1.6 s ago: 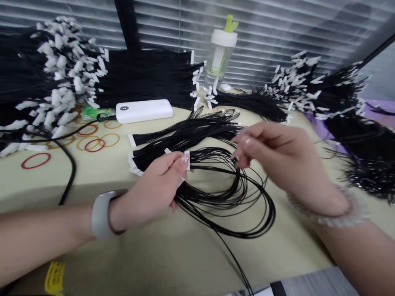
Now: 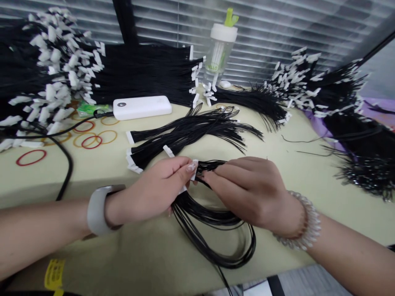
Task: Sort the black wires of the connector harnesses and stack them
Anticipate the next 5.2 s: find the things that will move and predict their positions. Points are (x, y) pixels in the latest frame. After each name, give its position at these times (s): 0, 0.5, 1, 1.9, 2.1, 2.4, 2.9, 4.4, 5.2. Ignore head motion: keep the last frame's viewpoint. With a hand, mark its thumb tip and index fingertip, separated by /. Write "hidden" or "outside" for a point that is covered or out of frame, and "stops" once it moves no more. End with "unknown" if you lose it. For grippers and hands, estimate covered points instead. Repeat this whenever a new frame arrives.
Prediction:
black wire harness with white connectors: (215, 216) (214, 219) (217, 186) (201, 177) (201, 175) (202, 181) (213, 190) (217, 207) (212, 182)
left hand: (198, 164)/(188, 185) (199, 165)/(187, 186) (187, 146)/(186, 167) (183, 145)/(181, 166) (183, 144)/(183, 164) (184, 145)/(184, 166) (190, 152)/(184, 172) (195, 163)/(186, 183) (182, 145)/(184, 163)
right hand: (213, 183)/(219, 193) (208, 187)/(217, 194) (239, 159)/(272, 168) (204, 194)/(206, 205) (208, 196)/(211, 206) (221, 189)/(227, 197) (312, 92)/(306, 77) (215, 171)/(219, 168) (235, 191)/(241, 203)

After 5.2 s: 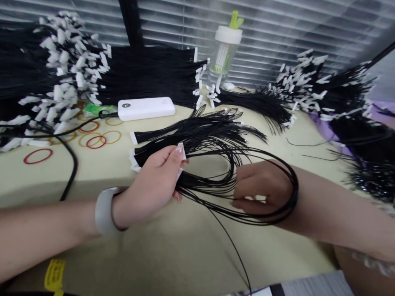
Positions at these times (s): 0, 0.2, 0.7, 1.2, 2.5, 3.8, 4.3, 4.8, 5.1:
black wire harness with white connectors: (216, 185) (215, 185) (224, 205) (220, 204) (216, 218) (212, 222) stops
left hand: (186, 147)/(188, 165) (188, 147)/(187, 167) (197, 159)/(191, 181) (195, 158)/(190, 178) (200, 161)/(193, 186) (201, 166)/(192, 189) stops
right hand: (238, 195)/(245, 207) (276, 161)/(275, 161) (263, 144)/(258, 117) (238, 178)/(218, 162) (225, 181)/(234, 195) (221, 192)/(230, 200) (223, 203)/(239, 218) (227, 198)/(237, 208) (228, 198)/(241, 212)

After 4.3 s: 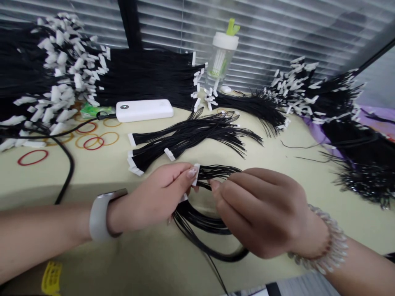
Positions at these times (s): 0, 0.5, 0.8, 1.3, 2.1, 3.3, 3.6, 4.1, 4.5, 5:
black wire harness with white connectors: (210, 222) (211, 223) (212, 223) (211, 226) (210, 230) (220, 216) (218, 200) (204, 192) (213, 197) (219, 207)
left hand: (201, 169)/(190, 191) (201, 168)/(191, 191) (201, 169)/(190, 191) (202, 172)/(189, 193) (203, 176)/(190, 196) (196, 162)/(189, 183) (190, 154)/(187, 175) (186, 150)/(183, 172) (189, 152)/(184, 175) (193, 162)/(186, 183)
right hand: (220, 203)/(236, 218) (225, 198)/(234, 208) (225, 198)/(237, 212) (223, 205)/(240, 221) (217, 201)/(222, 209) (231, 183)/(247, 175) (228, 226)/(267, 224) (197, 207)/(218, 227) (263, 143)/(256, 143) (237, 158)/(234, 155)

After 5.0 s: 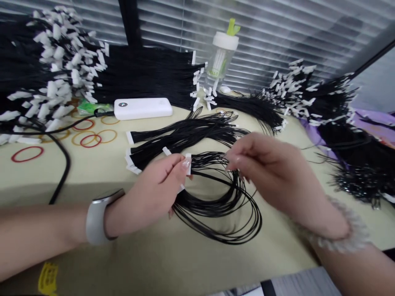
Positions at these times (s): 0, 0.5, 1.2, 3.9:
black wire harness with white connectors: (216, 206) (210, 211) (209, 216) (152, 94)
left hand: (191, 161)/(184, 182) (194, 164)/(182, 185) (195, 169)/(183, 189) outside/(32, 108)
right hand: (234, 157)/(232, 154) (210, 172)/(211, 180) (218, 179)/(211, 186) (248, 85)/(245, 89)

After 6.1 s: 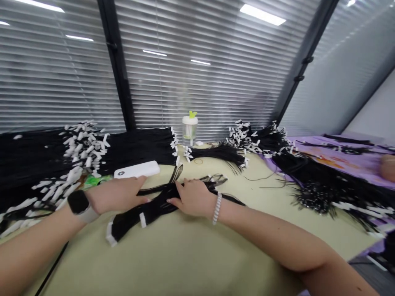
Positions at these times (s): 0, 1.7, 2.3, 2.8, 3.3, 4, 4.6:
black wire harness with white connectors: (170, 187) (156, 130) (143, 152) (150, 164) (153, 152) (160, 147) (201, 227)
right hand: (176, 197)/(177, 187) (190, 156)/(194, 168) (206, 177)/(211, 180) (193, 185)/(197, 185) (175, 170)/(184, 180) (210, 164)/(220, 167) (171, 212)/(174, 213)

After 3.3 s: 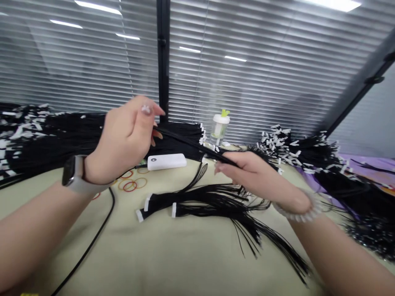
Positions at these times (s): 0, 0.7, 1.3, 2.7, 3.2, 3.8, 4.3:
black wire harness with white connectors: (194, 145) (201, 141) (237, 230) (232, 233) (231, 234) (232, 234) (236, 236)
left hand: (149, 103)/(161, 113) (140, 96)/(145, 92) (210, 178)/(204, 187) (202, 179)/(202, 186) (206, 164)/(208, 170) (203, 183)/(202, 190) (206, 186)/(204, 191)
right hand: (218, 167)/(223, 178) (249, 167)/(258, 173) (214, 207)/(212, 208) (214, 184)/(218, 202) (216, 185)/(219, 202) (213, 187)/(217, 197) (219, 190)/(220, 195)

